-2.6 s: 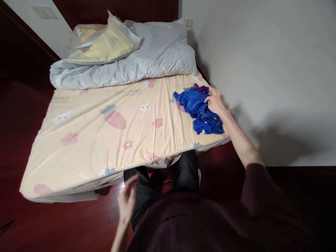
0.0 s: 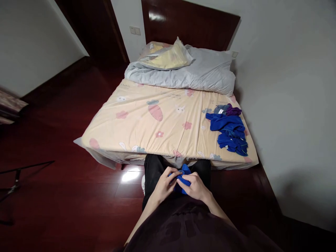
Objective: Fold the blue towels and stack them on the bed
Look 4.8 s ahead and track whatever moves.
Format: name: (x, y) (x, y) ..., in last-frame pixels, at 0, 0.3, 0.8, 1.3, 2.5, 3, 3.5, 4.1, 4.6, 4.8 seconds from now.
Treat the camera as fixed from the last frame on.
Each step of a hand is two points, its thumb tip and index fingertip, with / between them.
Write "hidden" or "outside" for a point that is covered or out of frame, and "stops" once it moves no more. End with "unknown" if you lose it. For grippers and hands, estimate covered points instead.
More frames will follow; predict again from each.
blue towel: (184, 178) (178, 181) (169, 181) (154, 176) (159, 151) (160, 153) (160, 113) (164, 129) (163, 132) (163, 132)
left hand: (177, 178)/(183, 173) (157, 172)/(166, 166) (140, 167)/(142, 165) (92, 164)/(96, 162) (87, 150)/(91, 150) (87, 144)/(93, 145) (92, 92)/(98, 91) (128, 141)/(130, 141) (124, 144)/(125, 144) (132, 139)/(130, 141)
right hand: (177, 181)/(186, 188) (177, 187)/(193, 188) (192, 198)/(192, 199) (194, 190)/(192, 190) (230, 140)/(228, 140) (223, 143)/(224, 143) (217, 112)/(216, 112) (198, 145)/(194, 145) (199, 150)/(197, 150) (198, 151)/(196, 150)

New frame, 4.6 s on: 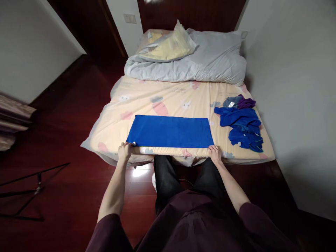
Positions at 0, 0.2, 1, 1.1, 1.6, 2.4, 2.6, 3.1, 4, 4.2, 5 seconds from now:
left hand: (131, 147)/(133, 146) (139, 141)/(138, 143) (161, 138)/(159, 131) (161, 138)/(159, 131) (162, 138)/(160, 131) (140, 135)/(133, 131) (160, 130)/(158, 124) (134, 114)/(134, 113) (161, 136)/(161, 128) (161, 140)/(161, 132) (161, 139)/(159, 131)
right hand: (209, 148)/(207, 148) (208, 149)/(207, 148) (168, 137)/(169, 131) (175, 136)/(177, 130) (201, 138)/(203, 132) (201, 138)/(203, 132) (201, 138)/(203, 132) (201, 138)/(202, 132) (201, 138)/(202, 132) (201, 138)/(202, 132) (184, 131)/(186, 126)

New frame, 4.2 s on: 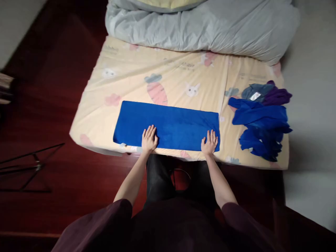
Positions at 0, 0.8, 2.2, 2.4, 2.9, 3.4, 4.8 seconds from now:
blue towel: (167, 127) (167, 127) (167, 127) (167, 127) (167, 127) (167, 127) (156, 133)
left hand: (157, 137)/(157, 127) (156, 136)/(154, 126) (155, 137)/(154, 126) (155, 137)/(154, 126) (127, 146)/(119, 141) (151, 189)/(153, 182) (170, 149)/(173, 146)
right hand: (206, 139)/(209, 131) (186, 128)/(190, 120) (208, 136)/(211, 128) (211, 138)/(215, 131) (224, 156)/(228, 148) (212, 165)/(208, 155) (173, 110)/(173, 106)

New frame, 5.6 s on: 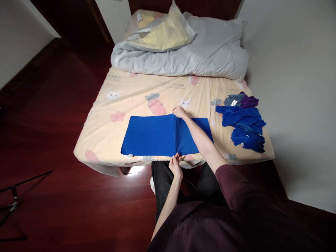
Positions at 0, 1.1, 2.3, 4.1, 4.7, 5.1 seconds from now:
blue towel: (168, 135) (198, 140) (205, 172) (188, 137) (188, 141) (187, 139)
left hand: (173, 154)/(177, 155) (148, 119)/(146, 119) (166, 145)/(158, 145) unknown
right hand: (174, 114)/(173, 112) (252, 113)/(244, 108) (258, 152)/(251, 140) (205, 156)/(211, 153) (204, 155)/(211, 152) (202, 140)/(208, 138)

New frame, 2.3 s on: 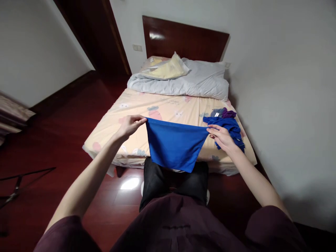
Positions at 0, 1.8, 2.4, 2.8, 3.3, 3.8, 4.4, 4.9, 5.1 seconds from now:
blue towel: (174, 143) (176, 137) (176, 140) (175, 140) (175, 141) (175, 141) (175, 141) (175, 137) (175, 137)
right hand: (207, 129)/(208, 126) (190, 153)/(194, 151) (189, 153)/(195, 151) (188, 141)/(194, 140) (187, 127)/(188, 128) (187, 125)/(188, 127) (187, 126)/(188, 127) (183, 126)/(183, 122) (181, 129)/(182, 124)

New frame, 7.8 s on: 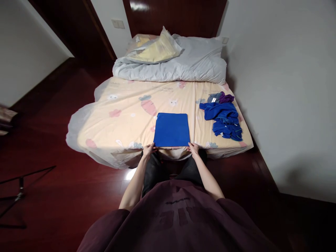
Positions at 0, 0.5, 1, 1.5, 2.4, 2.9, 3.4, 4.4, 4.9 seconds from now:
left hand: (155, 142)/(154, 145) (156, 142)/(156, 141) (156, 139)/(157, 138) (156, 139)/(155, 140) (153, 140)/(153, 141) (154, 140)/(153, 141) (154, 140)/(153, 141) (156, 145)/(156, 139) (155, 147)/(159, 139)
right hand: (187, 141)/(188, 144) (185, 145)/(186, 142) (188, 141)/(186, 139) (186, 139)/(188, 142) (188, 140)/(188, 142) (188, 140)/(189, 141) (187, 140)/(189, 141) (187, 139)/(188, 136) (185, 145)/(184, 140)

